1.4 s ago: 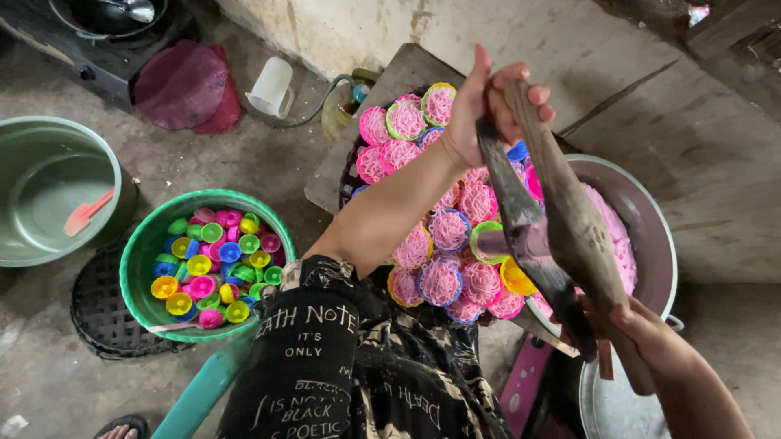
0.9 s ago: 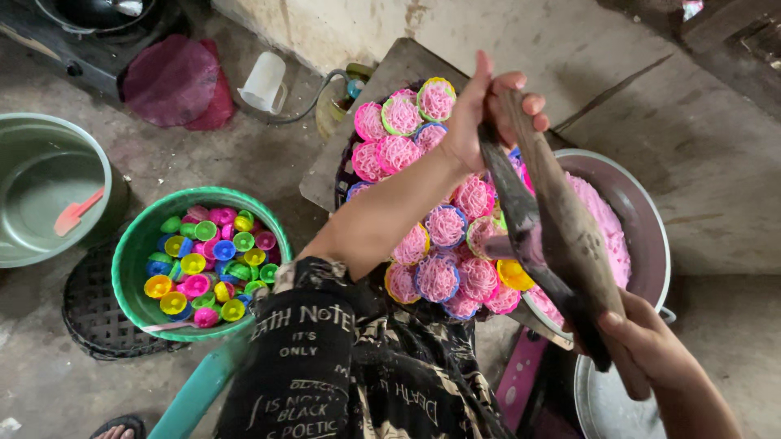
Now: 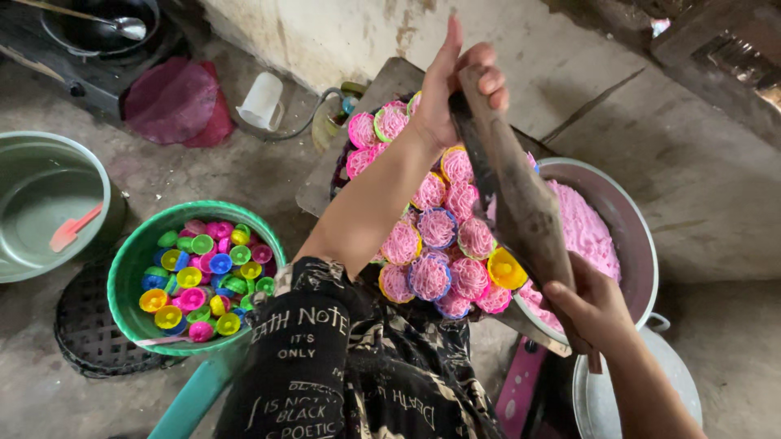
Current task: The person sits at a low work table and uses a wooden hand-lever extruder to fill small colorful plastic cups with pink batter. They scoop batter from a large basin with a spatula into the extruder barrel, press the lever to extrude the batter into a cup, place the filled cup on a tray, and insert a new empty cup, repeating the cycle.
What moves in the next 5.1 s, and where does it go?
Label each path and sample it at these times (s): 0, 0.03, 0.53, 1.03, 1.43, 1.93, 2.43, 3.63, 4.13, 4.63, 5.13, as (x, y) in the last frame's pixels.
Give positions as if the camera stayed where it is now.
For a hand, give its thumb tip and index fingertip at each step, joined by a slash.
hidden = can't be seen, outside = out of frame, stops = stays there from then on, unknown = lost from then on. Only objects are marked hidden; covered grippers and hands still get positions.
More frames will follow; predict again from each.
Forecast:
dark wooden extruder half with barrel: (491, 195) (493, 200) (560, 271) (535, 261) (532, 275) (533, 280) (525, 256) (594, 340) (529, 290) (471, 221) (467, 203)
wooden extruder half with plunger: (530, 210) (534, 212) (603, 268) (568, 256) (564, 275) (565, 281) (554, 264) (606, 407) (658, 354) (584, 280) (564, 267)
wooden spatula: (593, 359) (593, 359) (593, 359) (593, 359) (593, 359) (593, 359) (593, 359) (593, 359) (593, 359) (572, 345) (560, 338)
left hand: (448, 15)/(488, 54) (452, 10)/(503, 44) (529, 85)/(596, 94) (499, 85)/(549, 98) (496, 101)/(546, 123) (497, 104)/(540, 130) (507, 77)/(567, 102) (551, 341)/(543, 331) (543, 321)/(564, 297) (522, 257)/(522, 229) (505, 241)/(510, 211)
right hand: (553, 286)/(548, 264) (562, 287)/(553, 267) (640, 325)/(597, 346) (598, 308)/(586, 340) (595, 329)/(582, 351) (591, 337)/(576, 349) (567, 325)/(550, 318) (678, 386)/(704, 383) (738, 430)/(766, 417) (581, 311)/(581, 312) (522, 308)/(522, 308)

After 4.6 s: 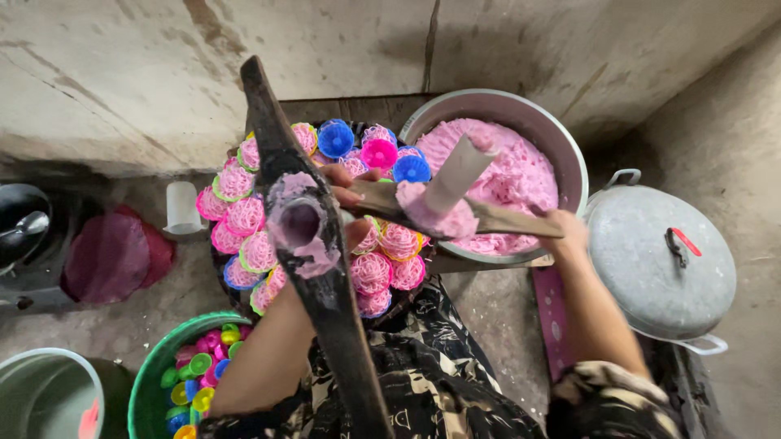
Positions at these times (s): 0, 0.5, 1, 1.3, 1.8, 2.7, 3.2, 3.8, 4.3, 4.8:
dark wooden extruder half with barrel: (301, 228) (292, 214) (370, 201) (492, 199) (515, 177) (520, 184) (482, 168) (511, 185) (487, 172) (503, 185)
wooden extruder half with plunger: (439, 212) (425, 209) (445, 245) (469, 236) (488, 222) (482, 225) (476, 233) (486, 231) (474, 226) (475, 234)
wooden spatula: (524, 253) (540, 246) (541, 227) (644, 175) (672, 147) (716, 155) (699, 154) (660, 155) (738, 161) (665, 166)
left hand: (373, 228)/(355, 204) (354, 221)/(343, 192) (395, 232)/(395, 197) (479, 201)/(476, 187) (501, 185)/(493, 172) (506, 191)/(499, 173) (466, 172)/(463, 169) (498, 192)/(488, 179) (466, 176)/(458, 172) (488, 193)/(478, 176)
right hand: (538, 214)/(542, 214) (492, 243)/(494, 242) (545, 236)/(543, 227) (637, 196)/(623, 189) (585, 167)/(590, 150) (617, 171)/(631, 158) (635, 159)/(661, 140) (580, 174)/(594, 161) (654, 159)/(678, 142) (573, 171)/(574, 170)

